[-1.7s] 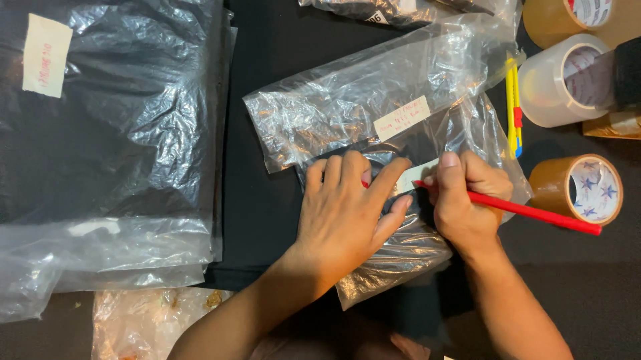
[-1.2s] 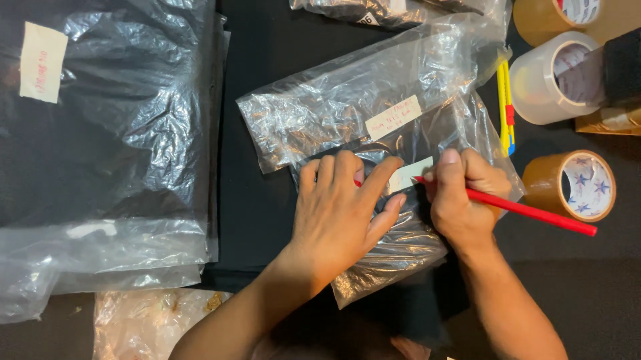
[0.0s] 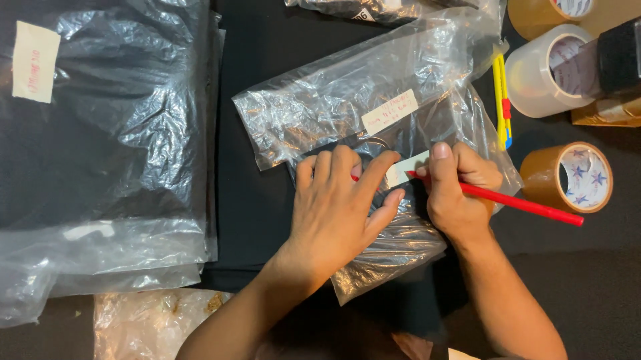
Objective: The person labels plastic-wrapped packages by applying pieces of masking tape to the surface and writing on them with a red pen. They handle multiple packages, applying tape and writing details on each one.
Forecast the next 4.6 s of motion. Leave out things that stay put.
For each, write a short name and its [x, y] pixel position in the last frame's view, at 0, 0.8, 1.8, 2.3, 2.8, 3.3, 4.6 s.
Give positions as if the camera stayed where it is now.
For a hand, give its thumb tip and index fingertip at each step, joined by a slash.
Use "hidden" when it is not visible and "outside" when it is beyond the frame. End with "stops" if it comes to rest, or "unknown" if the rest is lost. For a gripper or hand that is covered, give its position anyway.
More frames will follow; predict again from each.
red pen: [494, 197] [491, 196] [495, 195] [504, 193] [499, 190] [497, 180] [510, 164]
red pen cap: [355, 177] [355, 177] [354, 177] [354, 178] [353, 176] [374, 189] hidden
plastic-wrapped black package with two tape labels: [383, 158] [383, 156] [382, 156] [383, 154] [385, 155] [396, 170] [404, 175]
right hand: [442, 145]/[430, 181] [438, 144]/[426, 180] [440, 145]/[426, 179] [452, 142]/[434, 180] [449, 148]/[420, 178] [467, 132]/[438, 137] [474, 122]/[440, 148]

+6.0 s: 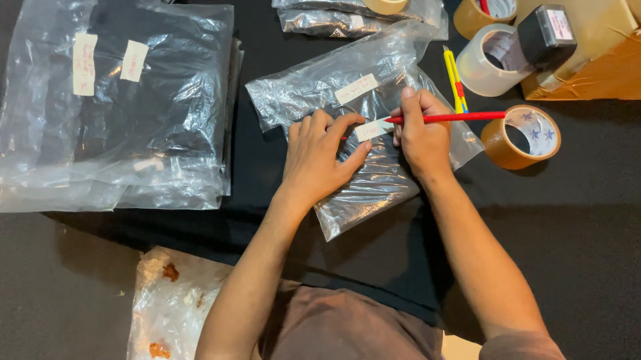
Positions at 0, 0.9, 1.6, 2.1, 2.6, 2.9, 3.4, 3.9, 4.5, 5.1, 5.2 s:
left hand: [368, 146]/[359, 120] [369, 147]/[361, 121] [375, 142]/[361, 120] [384, 145]/[371, 111] stops
right hand: [407, 88]/[395, 113] [403, 90]/[393, 112] [411, 84]/[396, 111] [407, 93]/[398, 117] [402, 98]/[394, 120] [398, 99]/[390, 124] [405, 98]/[396, 121] [415, 85]/[397, 112] [422, 88]/[400, 118] [412, 87]/[412, 116] [418, 86]/[413, 116]

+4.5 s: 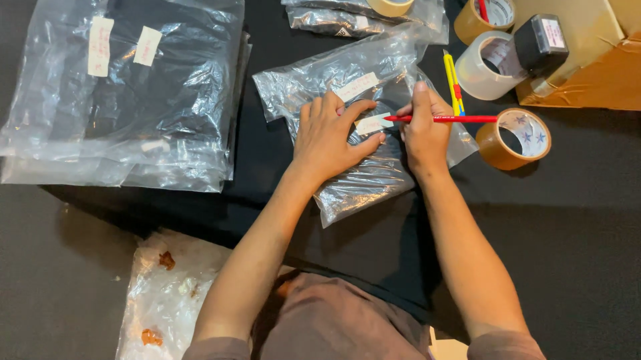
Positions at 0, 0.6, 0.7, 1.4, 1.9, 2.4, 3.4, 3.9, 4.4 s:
right hand: [422, 84]/[400, 113] [413, 83]/[412, 112] [419, 83]/[412, 112] [417, 85]/[404, 108] [417, 86]/[404, 106] [417, 85]/[406, 106] [413, 91]/[401, 111] [409, 93]/[396, 114] [414, 92]/[400, 112]

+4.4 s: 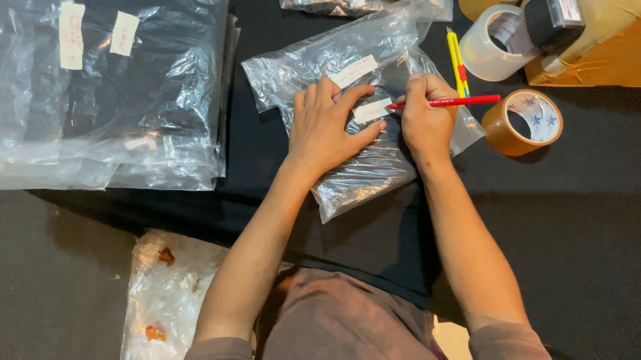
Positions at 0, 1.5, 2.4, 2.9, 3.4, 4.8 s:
red pen: [443, 102] [445, 102] [452, 99] [461, 105] [452, 76] [400, 101]
red pen cap: hidden hidden hidden hidden [311, 91] [343, 110]
left hand: [380, 125]/[370, 90] [381, 124]/[370, 90] [382, 125]/[371, 90] [324, 97]/[317, 39] [329, 95]/[300, 53] [352, 109]/[357, 75]
right hand: [416, 74]/[401, 96] [418, 74]/[403, 96] [429, 71]/[413, 100] [456, 61]/[435, 86] [442, 60]/[433, 59] [368, 106]/[373, 95]

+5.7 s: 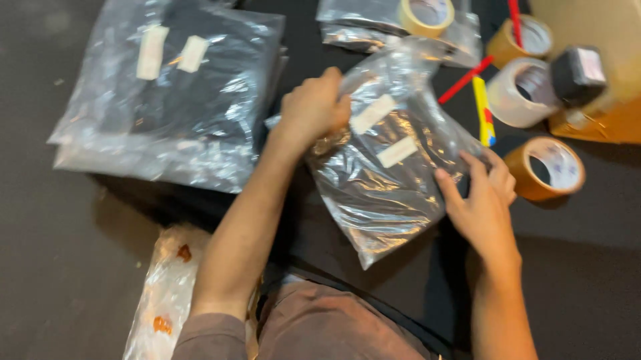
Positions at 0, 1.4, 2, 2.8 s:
plastic-wrapped black package with two tape labels: [386, 152] [165, 68] stops
cream masking tape roll: [427, 14] [441, 38] [478, 88] [475, 94]
plastic-wrapped black package with one tape label: [391, 12] [391, 12] outside [383, 122]
left hand: [346, 99]/[333, 92] [336, 69]/[335, 47] [406, 32]/[410, 16] [321, 132]/[325, 145]
right hand: [440, 176]/[461, 152] [427, 69]/[430, 57] [450, 121]/[452, 98] [455, 132]/[465, 123]

